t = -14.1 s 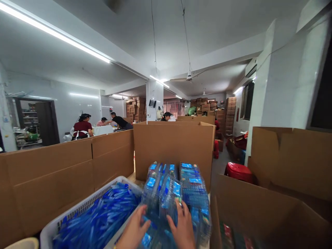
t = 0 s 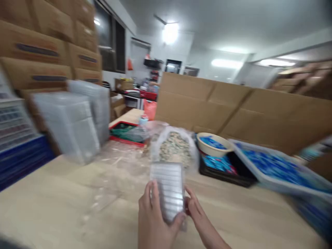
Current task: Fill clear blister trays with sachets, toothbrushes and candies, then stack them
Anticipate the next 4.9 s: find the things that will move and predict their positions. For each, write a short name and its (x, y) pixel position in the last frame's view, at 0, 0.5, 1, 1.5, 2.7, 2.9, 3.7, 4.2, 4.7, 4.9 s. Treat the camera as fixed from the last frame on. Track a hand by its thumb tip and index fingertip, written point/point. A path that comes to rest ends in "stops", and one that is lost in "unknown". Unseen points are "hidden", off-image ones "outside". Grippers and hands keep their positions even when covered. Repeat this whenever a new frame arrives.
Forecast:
stack of empty clear blister trays: (169, 190) (222, 210) (220, 209) (215, 201) (237, 209) (243, 212) (242, 212) (254, 220) (250, 222) (248, 217)
clear blister tray: hidden hidden (231, 205) (271, 228) (296, 215) stops
clear blister tray: hidden hidden hidden hidden outside (317, 243) stops
left hand: (177, 214)/(156, 182) (244, 224)/(223, 189) (237, 219)/(219, 187) (236, 214)/(220, 188) (264, 225)/(247, 195) (271, 230)/(253, 198) (276, 239)/(258, 201) (288, 244)/(268, 209) outside/(264, 207) outside/(261, 207)
right hand: (188, 199)/(182, 188) (242, 206)/(238, 207) (247, 209)/(250, 218) (288, 237)/(285, 229) outside outside (261, 210)/(261, 214) outside outside (283, 229)/(276, 232)

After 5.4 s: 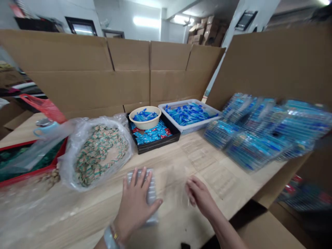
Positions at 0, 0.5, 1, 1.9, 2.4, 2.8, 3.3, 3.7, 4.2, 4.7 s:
stack of empty clear blister trays: (143, 197) (139, 189) (139, 193) (131, 196) (129, 197) (128, 197) (128, 197) (128, 197) (111, 207) (99, 233)
clear blister tray: (176, 185) (169, 155) stops
clear blister tray: hidden hidden (153, 192) (177, 170) stops
clear blister tray: hidden hidden hidden hidden (199, 201) (205, 201) (193, 195) (189, 197) stops
right hand: (182, 176)/(184, 181) (153, 180)/(157, 181) (163, 183)/(167, 186) (143, 187)/(149, 191) (216, 226)/(217, 231) (225, 205)/(226, 210) (207, 165)/(209, 159) (182, 169)/(182, 168) (126, 193)/(131, 193) (143, 183)/(147, 187)

